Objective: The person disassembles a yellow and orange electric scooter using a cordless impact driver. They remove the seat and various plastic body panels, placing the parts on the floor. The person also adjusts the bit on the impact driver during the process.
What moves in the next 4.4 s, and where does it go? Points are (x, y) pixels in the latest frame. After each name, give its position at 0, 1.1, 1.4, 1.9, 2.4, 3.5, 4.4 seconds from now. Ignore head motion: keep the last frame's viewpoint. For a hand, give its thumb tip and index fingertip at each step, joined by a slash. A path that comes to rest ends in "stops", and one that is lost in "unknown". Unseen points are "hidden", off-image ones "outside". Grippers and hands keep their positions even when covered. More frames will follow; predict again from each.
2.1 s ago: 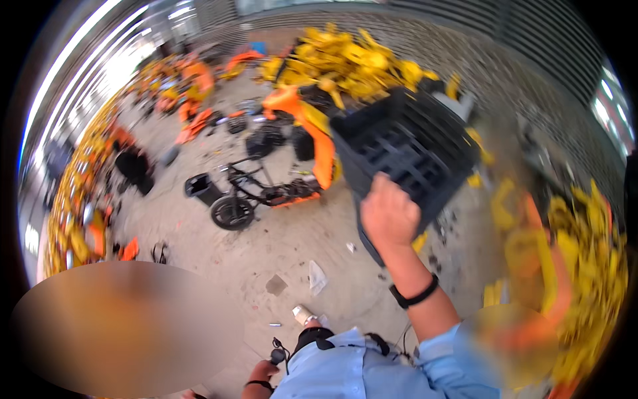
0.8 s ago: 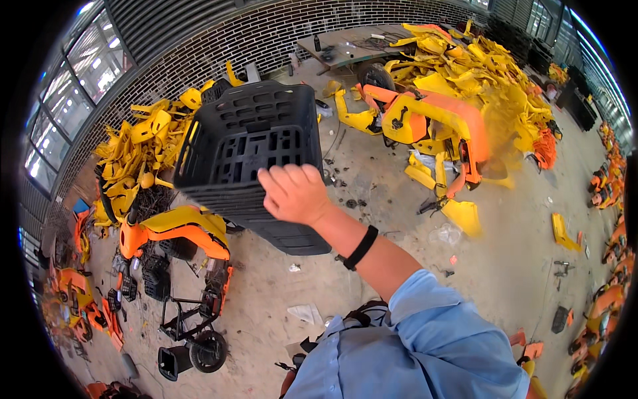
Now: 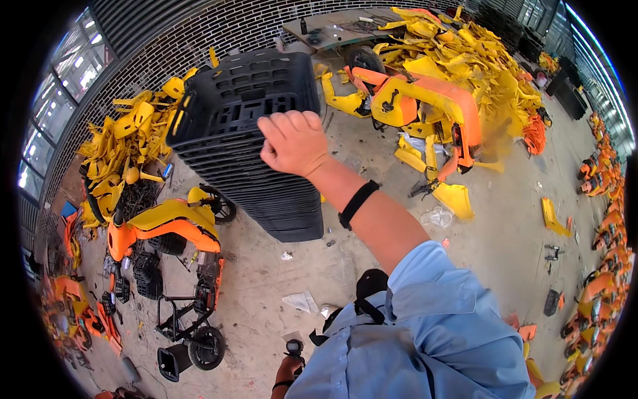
grey and black cordless impact driver: (294, 349) (340, 206) (337, 157) (341, 117) (358, 104) (366, 106) (364, 102)
left hand: (303, 362)/(300, 364) (344, 219)/(338, 215) (334, 164)/(330, 166) (346, 118)/(346, 122) (362, 104)/(364, 104) (371, 106)/(373, 107) (368, 103)/(370, 104)
right hand: (274, 143)/(266, 124) (431, 187)/(431, 187) (453, 193)/(454, 197) (450, 121)/(452, 121) (431, 85)/(433, 84) (420, 83)/(424, 81) (423, 83)/(428, 83)

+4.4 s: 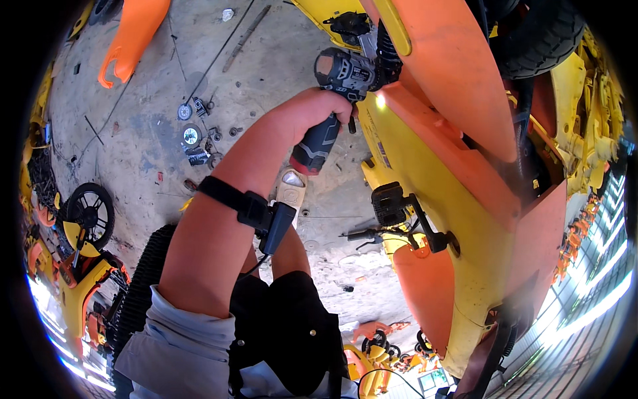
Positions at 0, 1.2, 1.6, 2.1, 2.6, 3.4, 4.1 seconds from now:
grey and black cordless impact driver: (339, 92) (332, 78) (332, 72) (330, 64) (334, 72) (327, 88) (327, 105)
left hand: (344, 119)/(353, 115) (334, 105)/(342, 105) (331, 100)/(337, 100) (329, 92)/(333, 92) (339, 96)/(344, 95) (339, 107)/(349, 105) (342, 124)/(352, 119)

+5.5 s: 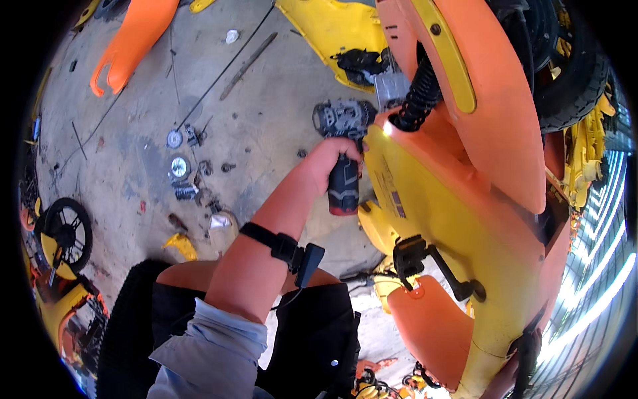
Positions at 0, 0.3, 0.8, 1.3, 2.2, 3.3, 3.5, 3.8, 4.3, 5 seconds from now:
grey and black cordless impact driver: (344, 135) (343, 138) (355, 120) (368, 110) (375, 106) (373, 116) (362, 108) (364, 106) (383, 118) (427, 146)
left hand: (357, 153)/(366, 150) (351, 154)/(359, 151) (365, 137)/(368, 139) (376, 130)/(380, 131) (382, 128)/(390, 126) (377, 140)/(385, 136) (369, 132)/(379, 129) (367, 132)/(381, 129) (387, 148)/(398, 141) (410, 153)/(404, 136)
right hand: (526, 346)/(529, 334) (530, 348)/(528, 338) (536, 343)/(541, 335) (537, 341)/(540, 332) (537, 340)/(543, 331) (538, 339)/(545, 333) (537, 341)/(542, 333) stops

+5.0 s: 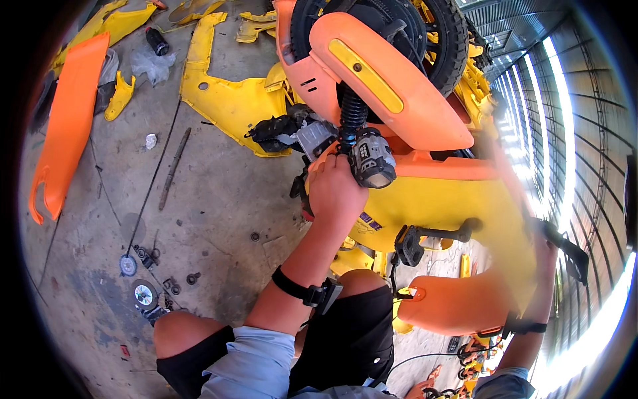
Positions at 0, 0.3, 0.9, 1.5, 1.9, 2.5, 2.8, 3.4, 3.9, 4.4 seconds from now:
grey and black cordless impact driver: (367, 162) (368, 161) (350, 167) (341, 167) (327, 173) (319, 173) (334, 166) (308, 167) (298, 174) (296, 149)
left hand: (357, 175)/(346, 164) (357, 175)/(346, 163) (352, 177)/(338, 165) (345, 178)/(333, 160) (330, 192)/(323, 175) (324, 195)/(321, 178) (329, 187)/(324, 180) (314, 190)/(318, 177) (312, 189)/(317, 181) (314, 161)/(318, 156)

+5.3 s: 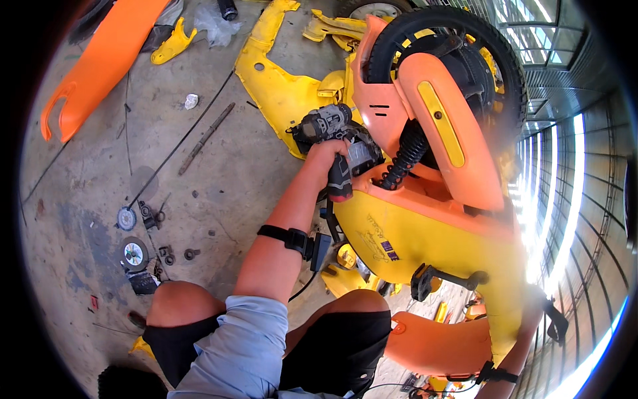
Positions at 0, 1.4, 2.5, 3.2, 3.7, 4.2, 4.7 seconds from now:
grey and black cordless impact driver: (329, 136) (350, 162) (343, 157) (346, 154) (352, 161) (347, 170) (330, 190)
left hand: (346, 149)/(349, 145) (363, 176)/(365, 179) (349, 176)/(350, 177) (351, 173)/(354, 173) (352, 183)/(352, 186) (351, 192)/(352, 192) (334, 210)/(341, 206)

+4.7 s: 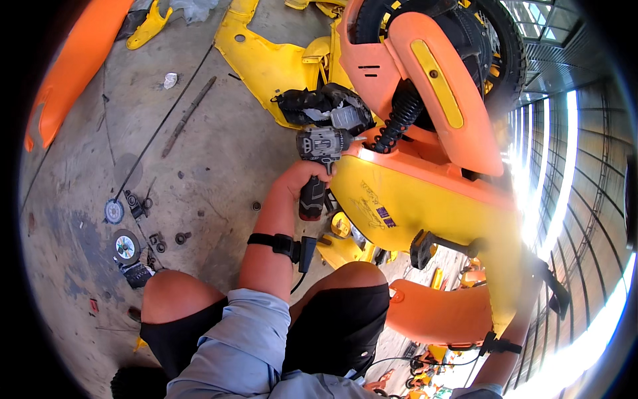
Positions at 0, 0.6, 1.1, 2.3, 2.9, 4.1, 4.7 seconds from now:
grey and black cordless impact driver: (320, 157) (325, 176) (329, 178) (331, 197) (330, 182) (337, 211) (338, 211)
left hand: (325, 177)/(333, 172) (321, 197)/(332, 193) (325, 199)/(336, 196) (326, 217)/(337, 216) (327, 204)/(338, 202) (328, 230)/(340, 227) (330, 230)/(339, 229)

